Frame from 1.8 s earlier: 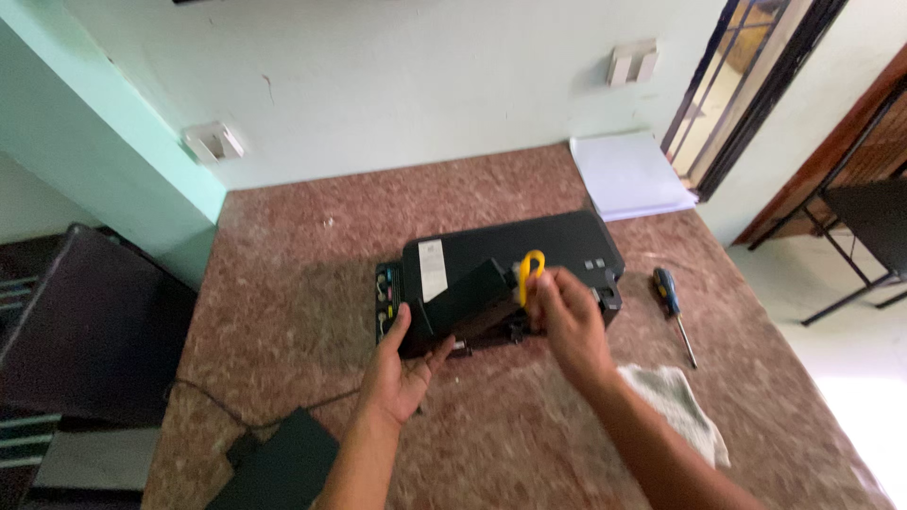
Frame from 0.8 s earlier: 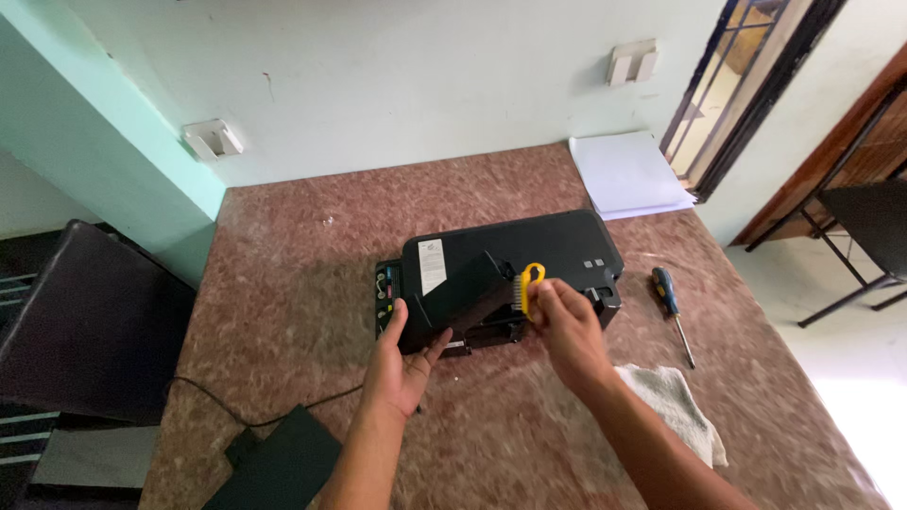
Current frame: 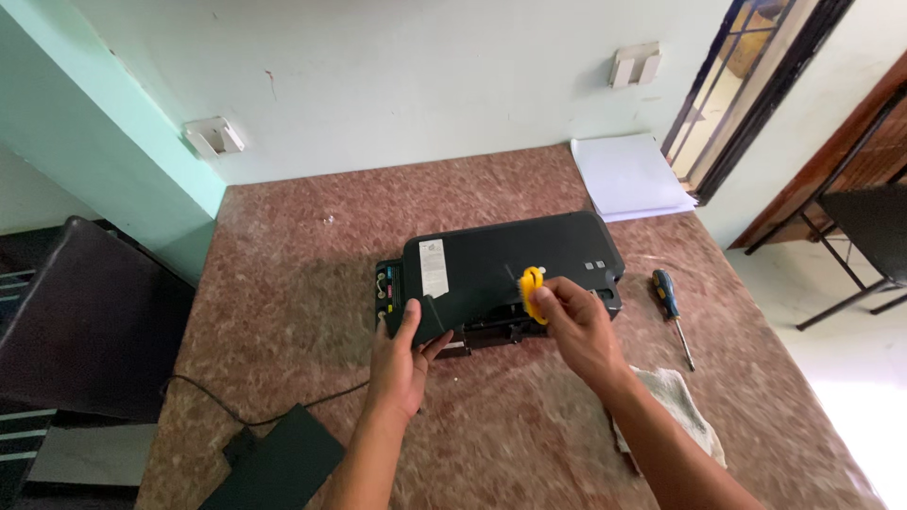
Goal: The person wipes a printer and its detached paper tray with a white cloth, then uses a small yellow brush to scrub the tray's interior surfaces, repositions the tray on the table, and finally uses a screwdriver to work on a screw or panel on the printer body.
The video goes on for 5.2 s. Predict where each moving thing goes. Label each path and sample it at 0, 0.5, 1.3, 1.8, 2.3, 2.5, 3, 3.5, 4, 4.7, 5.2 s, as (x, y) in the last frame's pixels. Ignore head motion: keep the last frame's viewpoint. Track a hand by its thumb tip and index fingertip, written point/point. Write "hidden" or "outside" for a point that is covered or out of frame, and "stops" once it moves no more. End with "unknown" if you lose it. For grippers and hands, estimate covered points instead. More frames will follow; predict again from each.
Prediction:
black plastic paper tray: (461, 309) (469, 312) (469, 315) (459, 307) (458, 309) (457, 310) (460, 310) (461, 310) (461, 308) (491, 343) (490, 350)
small yellow brush: (531, 292) (537, 279) (540, 290) (547, 284) (533, 283) (541, 282) (547, 275) (547, 276) (538, 279) (524, 309) (515, 309)
left hand: (412, 304)/(415, 297) (429, 308)/(426, 310) (428, 310)/(423, 311) (410, 304)/(408, 297) (409, 310)/(415, 306) (408, 309)/(423, 307) (407, 310)/(419, 305) (407, 315)/(411, 303) (430, 332)/(413, 301) (448, 368)/(439, 316) (450, 374)/(448, 322)
right hand: (541, 286)/(532, 301) (543, 281)/(539, 294) (551, 282)/(541, 299) (562, 281)/(545, 295) (555, 277)/(543, 290) (550, 273)/(537, 290) (555, 265)/(541, 283) (561, 267)/(546, 288) (555, 274)/(547, 291) (530, 300)/(540, 317) (519, 307)/(530, 325)

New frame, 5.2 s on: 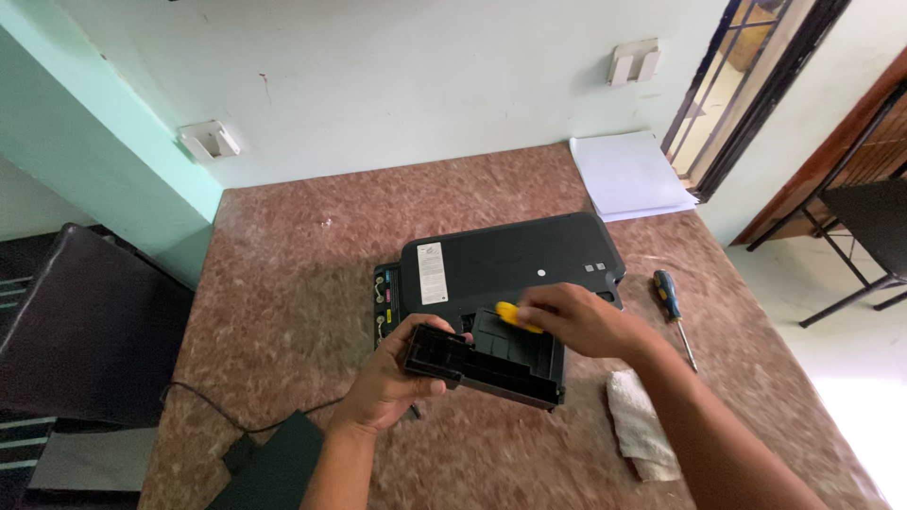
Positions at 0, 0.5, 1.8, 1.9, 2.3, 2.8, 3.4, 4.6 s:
black plastic paper tray: (489, 360) (488, 369) (496, 354) (489, 353) (496, 361) (490, 359) (491, 366) (494, 385)
small yellow brush: (514, 316) (532, 331) (507, 321) (529, 324) (507, 326) (494, 327) (505, 335) (484, 334)
left hand: (448, 386)/(446, 331) (443, 392)/(442, 338) (461, 372)/(454, 322) (450, 376)/(442, 325) (466, 378)/(457, 328) (461, 375)/(452, 325) (450, 396)/(446, 338) (451, 412)/(450, 353)
right hand: (518, 315)/(529, 332) (534, 327)/(548, 341) (513, 316)/(527, 329) (531, 315)/(544, 331) (513, 321)/(524, 335) (502, 322)/(516, 334) (510, 333)/(524, 343) (492, 338)/(501, 341)

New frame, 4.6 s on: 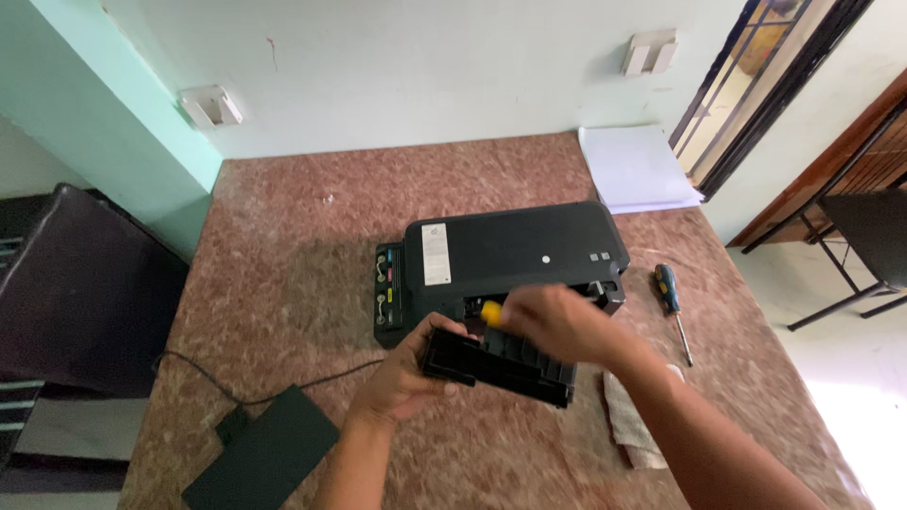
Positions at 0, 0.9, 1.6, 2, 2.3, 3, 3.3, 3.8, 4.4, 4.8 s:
black plastic paper tray: (500, 364) (496, 356) (488, 352) (489, 355) (485, 355) (496, 368) (502, 360) (494, 365) (490, 362) (476, 310)
small yellow brush: (492, 313) (539, 291) (521, 298) (531, 299) (529, 323) (545, 331) (540, 316) (501, 330) (493, 337) (547, 289)
left hand: (456, 388)/(457, 331) (436, 385)/(436, 329) (434, 388)/(437, 330) (432, 389)/(436, 329) (429, 388)/(435, 328) (428, 394)/(442, 336) (439, 391)/(449, 332) (457, 390)/(459, 335) (453, 384)/(454, 331) (440, 331)/(428, 296)
right hand: (500, 318)/(508, 322) (548, 290)/(554, 300) (531, 310)/(535, 313) (539, 298)/(543, 309) (541, 320)/(552, 333) (547, 324)/(560, 338) (548, 312)/(557, 323) (512, 327)/(524, 340) (508, 333)/(522, 342) (556, 289)/(558, 301)

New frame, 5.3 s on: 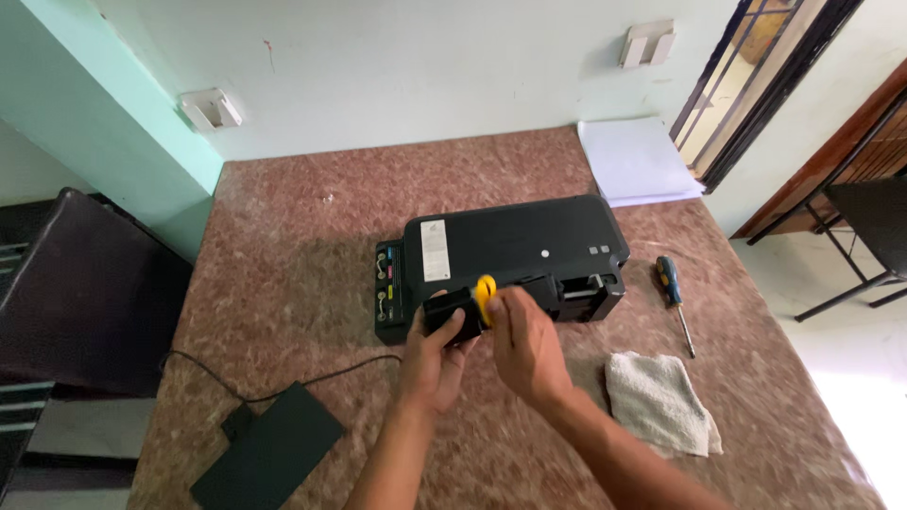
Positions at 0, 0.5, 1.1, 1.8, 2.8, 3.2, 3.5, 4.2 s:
black plastic paper tray: (479, 306) (480, 287) (482, 296) (479, 299) (480, 293) (478, 299) (464, 284) (482, 291)
small yellow brush: (485, 296) (479, 306) (483, 291) (532, 285) (568, 271) (491, 312) (558, 279) (493, 305)
left hand: (456, 311)/(447, 290) (449, 296)/(441, 278) (458, 304)/(449, 287) (452, 301)/(442, 285) (434, 302)/(430, 288) (451, 303)/(443, 292) (430, 296)/(433, 295) (469, 313)/(447, 286)
right hand: (492, 306)/(493, 313) (488, 307)/(494, 319) (492, 300)/(492, 312) (537, 294)/(538, 296) (571, 275)/(569, 279) (505, 323)/(504, 327) (562, 282)/(559, 295) (503, 307)/(501, 322)

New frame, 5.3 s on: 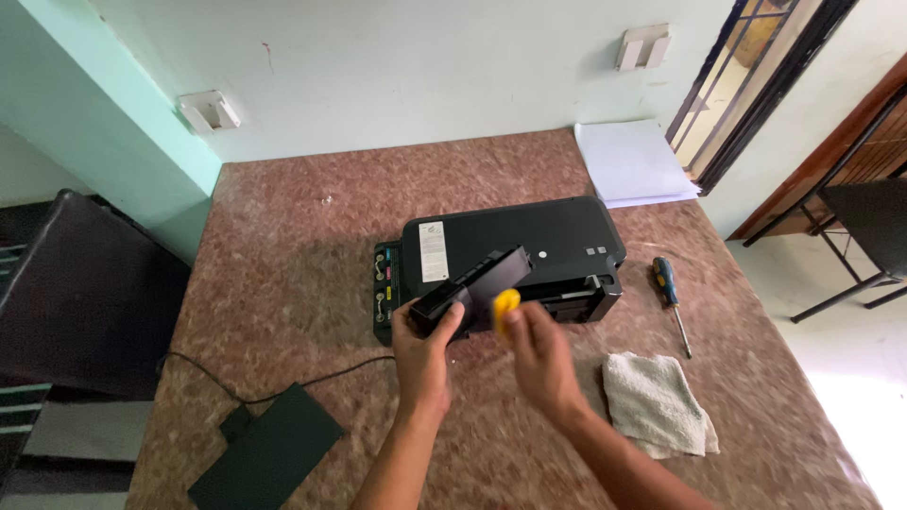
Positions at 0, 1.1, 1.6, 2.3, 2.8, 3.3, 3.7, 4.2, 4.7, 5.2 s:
black plastic paper tray: (472, 289) (497, 311) (483, 307) (453, 292) (445, 290) (443, 285) stops
small yellow brush: (505, 307) hidden (530, 299) (509, 295) (486, 327) (487, 309) (482, 306) (479, 313) (482, 300) (486, 312)
left hand: (453, 306)/(431, 298) (428, 293)/(444, 302) (449, 299)/(459, 301) (421, 302)/(426, 300) (416, 305)/(403, 307) (419, 300)/(421, 299) (417, 298)/(417, 295) (415, 299)/(416, 296) (420, 297)/(419, 293) (412, 294)/(412, 292)
right hand: (512, 316)/(503, 333) (528, 286)/(509, 297) (537, 296)/(522, 300) (518, 307)/(517, 323) (494, 325)/(497, 339) (495, 323)/(500, 339) (491, 316)/(496, 325) (484, 323)/(489, 328) (490, 314)/(495, 318) (492, 319)/(497, 328)

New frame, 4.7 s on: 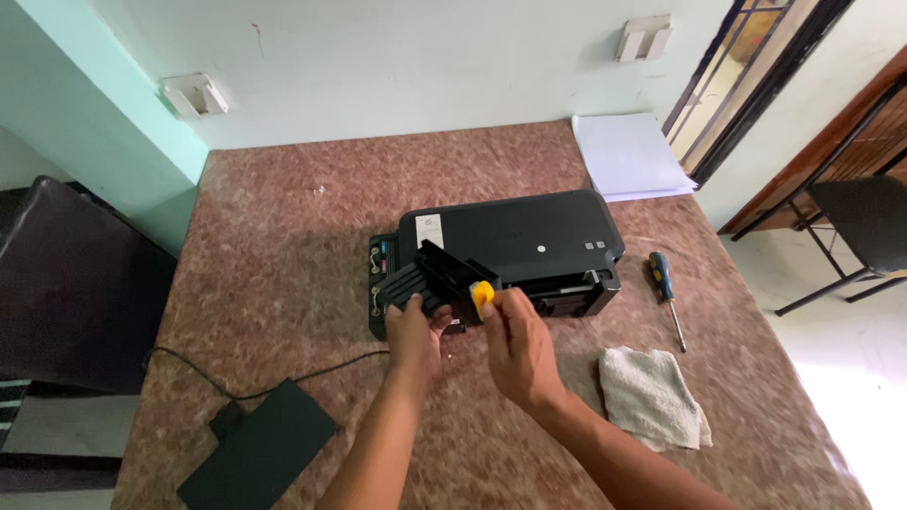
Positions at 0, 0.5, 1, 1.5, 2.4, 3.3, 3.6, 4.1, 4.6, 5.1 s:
black plastic paper tray: (439, 280) (436, 277) (440, 280) (442, 277) (471, 301) (470, 338) (476, 335) (479, 337) (489, 332) (494, 339)
small yellow brush: (482, 296) (486, 308) (484, 298) (509, 293) (514, 306) (491, 341) (529, 281) (534, 287) (543, 283) (532, 289)
left hand: (417, 291)/(415, 286) (409, 288)/(408, 285) (416, 290)/(417, 285) (418, 293)/(419, 288) (442, 296)/(451, 283) (454, 309)/(473, 303) (459, 311)/(478, 300) (457, 315)/(468, 304) (466, 315)/(474, 297) (474, 321)/(471, 309)
right hand: (491, 310)/(495, 314) (492, 316)/(497, 324) (492, 315)/(500, 323) (515, 304)/(516, 322) (524, 298)/(520, 321) (501, 339)/(501, 355) (537, 276)/(532, 296) (544, 288)/(540, 310) (552, 275)/(556, 300) (545, 290)/(547, 300)

